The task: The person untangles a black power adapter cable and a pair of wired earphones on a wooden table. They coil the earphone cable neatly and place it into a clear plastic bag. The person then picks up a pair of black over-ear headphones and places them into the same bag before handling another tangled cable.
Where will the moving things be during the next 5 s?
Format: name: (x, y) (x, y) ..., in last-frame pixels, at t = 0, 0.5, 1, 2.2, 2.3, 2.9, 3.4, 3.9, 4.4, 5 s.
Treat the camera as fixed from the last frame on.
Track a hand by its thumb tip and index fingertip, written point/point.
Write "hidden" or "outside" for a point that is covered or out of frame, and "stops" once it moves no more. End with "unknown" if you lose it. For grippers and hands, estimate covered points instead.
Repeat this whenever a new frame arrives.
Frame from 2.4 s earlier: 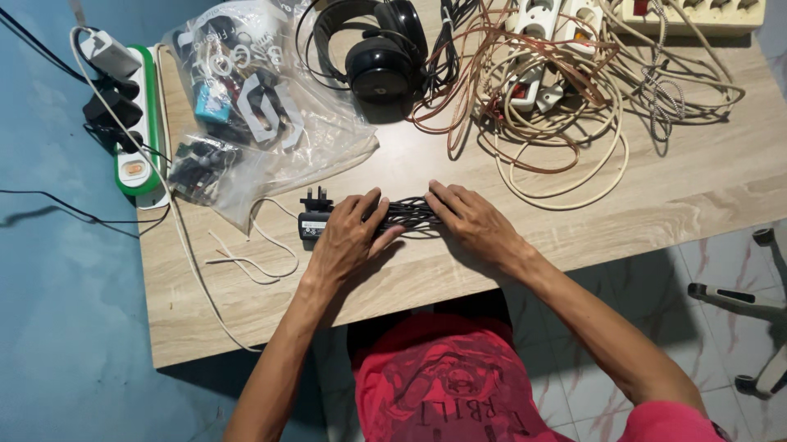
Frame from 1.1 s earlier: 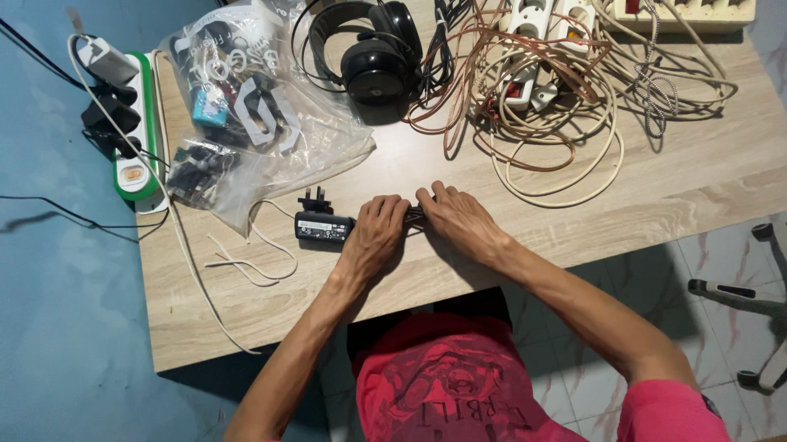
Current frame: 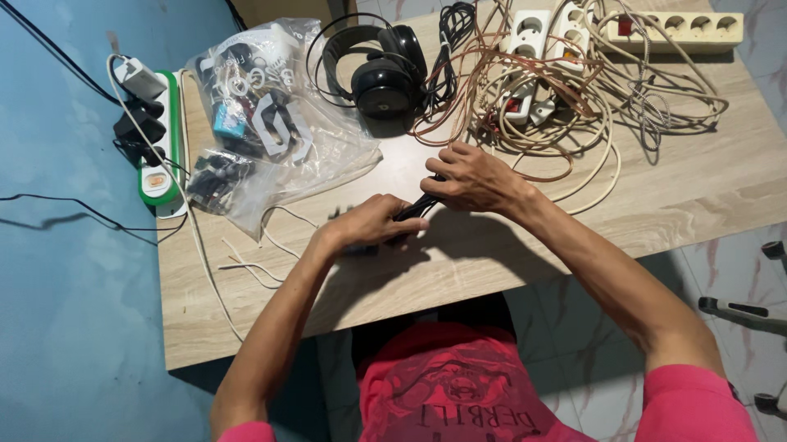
black power adapter with bundled cable: (406, 214) (416, 209) (418, 208) (427, 189) (426, 189) (429, 188) (433, 189) (430, 186) (427, 189) (420, 195)
left hand: (425, 226)/(404, 237) (444, 213)/(422, 227) (446, 216)/(429, 232) (424, 181)/(415, 213) (423, 181)/(414, 212) (423, 181)/(415, 212) (424, 179)/(415, 210) (424, 178)/(418, 210) (428, 182)/(424, 212) (439, 192)/(429, 215)
right hand: (434, 191)/(438, 184) (445, 180)/(444, 169) (436, 163)/(436, 160) (464, 168)/(460, 167) (464, 167)/(460, 165) (460, 175)/(455, 173) (451, 187)/(450, 178) (461, 173)/(471, 156) (453, 172)/(464, 166) (455, 179)/(457, 165)

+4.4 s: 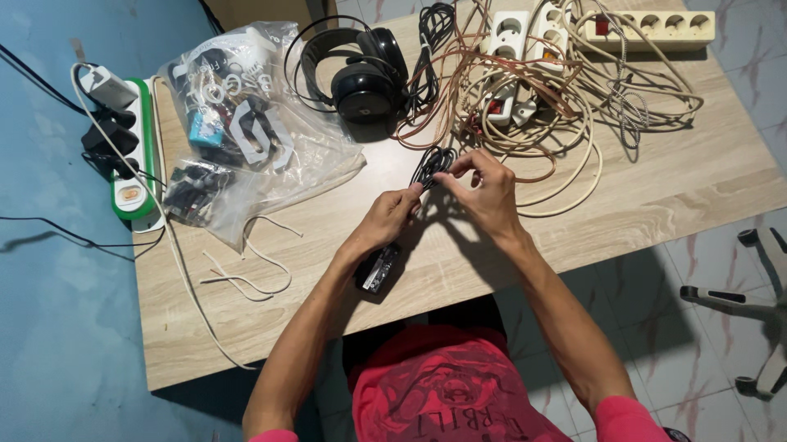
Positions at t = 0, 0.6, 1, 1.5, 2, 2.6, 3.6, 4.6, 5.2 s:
right hand: (441, 177)/(451, 170) (443, 184)/(445, 170) (443, 193)/(450, 184) (441, 211)/(447, 198) (469, 242)/(453, 234) (442, 201)/(437, 199) (435, 201)/(436, 202) (434, 199)/(432, 193) (431, 201)/(431, 192)

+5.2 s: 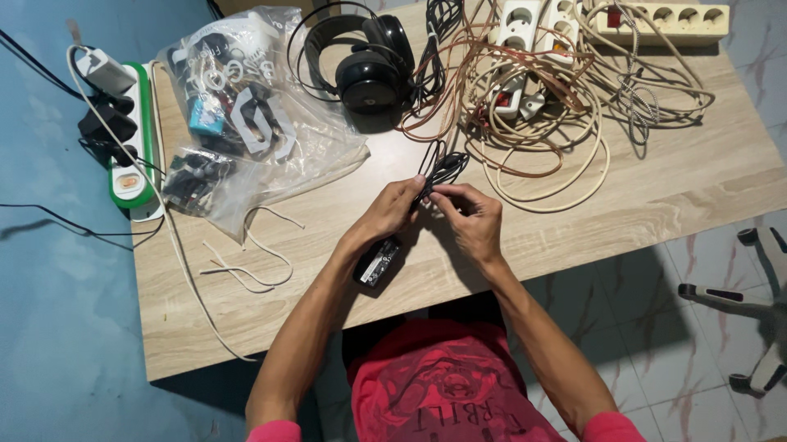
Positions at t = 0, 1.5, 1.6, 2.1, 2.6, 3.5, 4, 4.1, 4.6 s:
black power adapter with bundled cable: (419, 199) (422, 213) (423, 218) (414, 204) (415, 200) (429, 218) stops
left hand: (417, 177)/(422, 208) (447, 222)/(433, 237) (451, 229)/(430, 241) (435, 210)/(424, 227) (438, 202)/(425, 223) (456, 228)/(440, 242) (452, 222)/(436, 235) (450, 209)/(428, 234) (438, 203)/(432, 226)
right hand: (434, 197)/(434, 189) (446, 204)/(434, 191) (441, 189)/(430, 184) (450, 197)/(440, 198) (449, 224)/(442, 219) (447, 190)/(432, 185) (432, 190)/(414, 161) (434, 188)/(418, 167) (443, 194)/(437, 185)

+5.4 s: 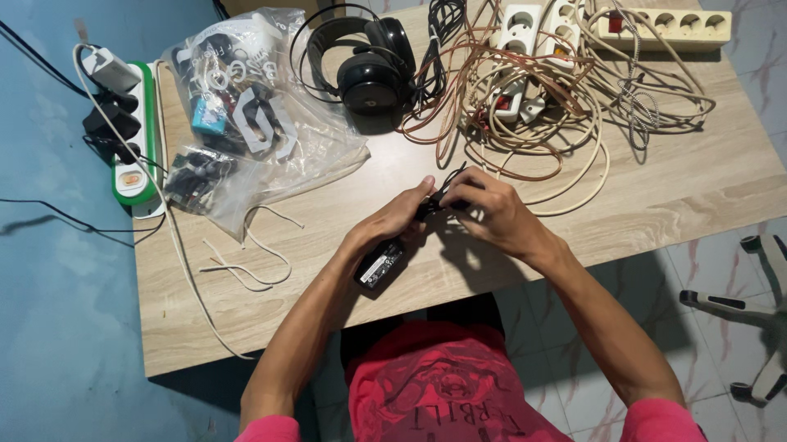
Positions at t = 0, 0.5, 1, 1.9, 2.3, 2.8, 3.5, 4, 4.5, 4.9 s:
black power adapter with bundled cable: (422, 214) (423, 208) (419, 202) (409, 197) (409, 206) (418, 213) stops
left hand: (426, 182)/(433, 212) (429, 183)/(430, 202) (422, 171)/(423, 194) (430, 209)/(426, 182) (409, 183)/(428, 191) (430, 227)/(437, 208) (430, 201)/(430, 206) (443, 218)/(438, 220) (437, 212)/(433, 217) (431, 205)/(433, 202)
right hand: (452, 219)/(444, 204) (459, 229)/(441, 204) (452, 228)/(445, 205) (442, 216)/(439, 209) (448, 205)/(439, 205) (441, 198)/(437, 195) (448, 181)/(441, 169) (442, 187)/(436, 179) (442, 187)/(448, 169) (446, 185)/(441, 182)

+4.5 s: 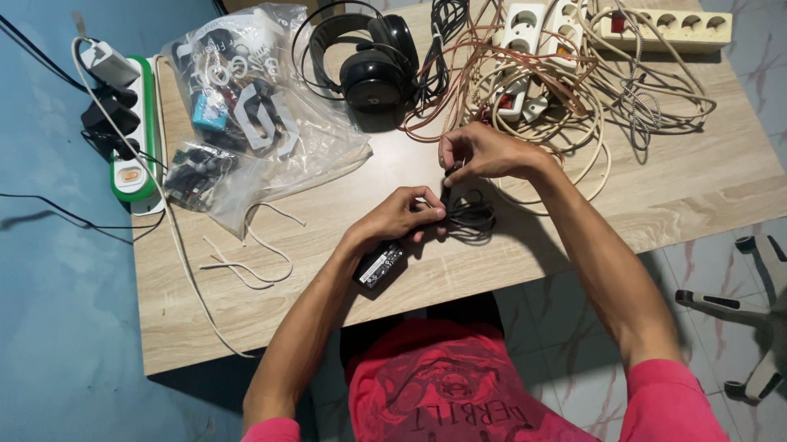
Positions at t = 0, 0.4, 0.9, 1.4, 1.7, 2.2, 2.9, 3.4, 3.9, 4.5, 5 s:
black power adapter with bundled cable: (427, 221) (423, 217) (417, 207) (421, 208) (421, 204) (417, 200) (429, 228) (426, 225) stops
left hand: (441, 213)/(437, 218) (435, 205)/(437, 202) (423, 188)/(435, 184) (436, 202)/(431, 199) (434, 208)/(433, 195) (434, 210)/(435, 195) (432, 218)/(433, 215) (431, 210)/(430, 194) (426, 202)/(434, 204) (433, 211)/(426, 208) (445, 216)/(441, 208)
right hand: (447, 188)/(453, 169) (451, 186)/(446, 183) (463, 222)/(461, 221) (443, 257)/(434, 250) (442, 244)/(431, 233) (453, 205)/(441, 211) (446, 202)/(443, 203) (450, 205)/(446, 199) (449, 220)/(446, 210) (444, 235)/(440, 207) (457, 246)/(453, 204)

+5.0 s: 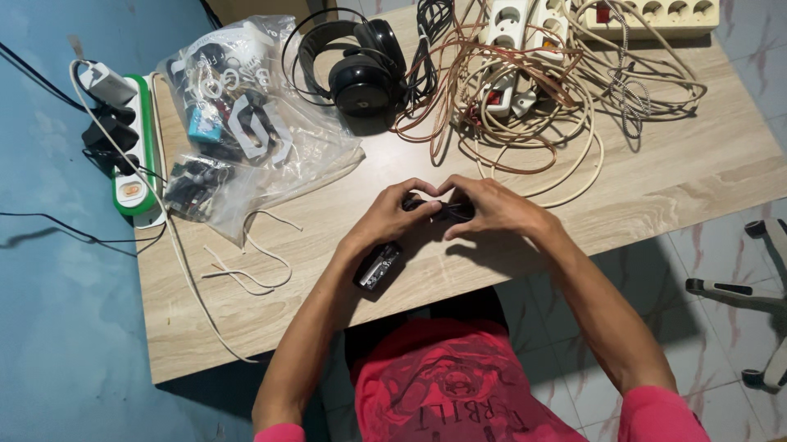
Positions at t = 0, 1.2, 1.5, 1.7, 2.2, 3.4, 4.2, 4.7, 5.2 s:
black power adapter with bundled cable: (421, 211) (420, 203) (420, 205) (415, 213) (405, 199) (393, 204) (397, 182) (379, 195) (369, 191)
left hand: (437, 206)/(434, 198) (436, 210)/(435, 192) (431, 216)/(428, 185) (420, 195)/(419, 173) (418, 196)/(404, 151) (374, 233)/(393, 210) (376, 222)/(381, 197) (379, 182)/(366, 166) (346, 189)/(335, 173)
right hand: (451, 234)/(445, 194) (441, 179)/(447, 186) (448, 168)/(445, 172) (447, 161)/(442, 154) (413, 184)/(409, 179) (402, 200)/(392, 182) (399, 216)/(398, 170) (405, 221)/(380, 170) (391, 203)/(388, 174)

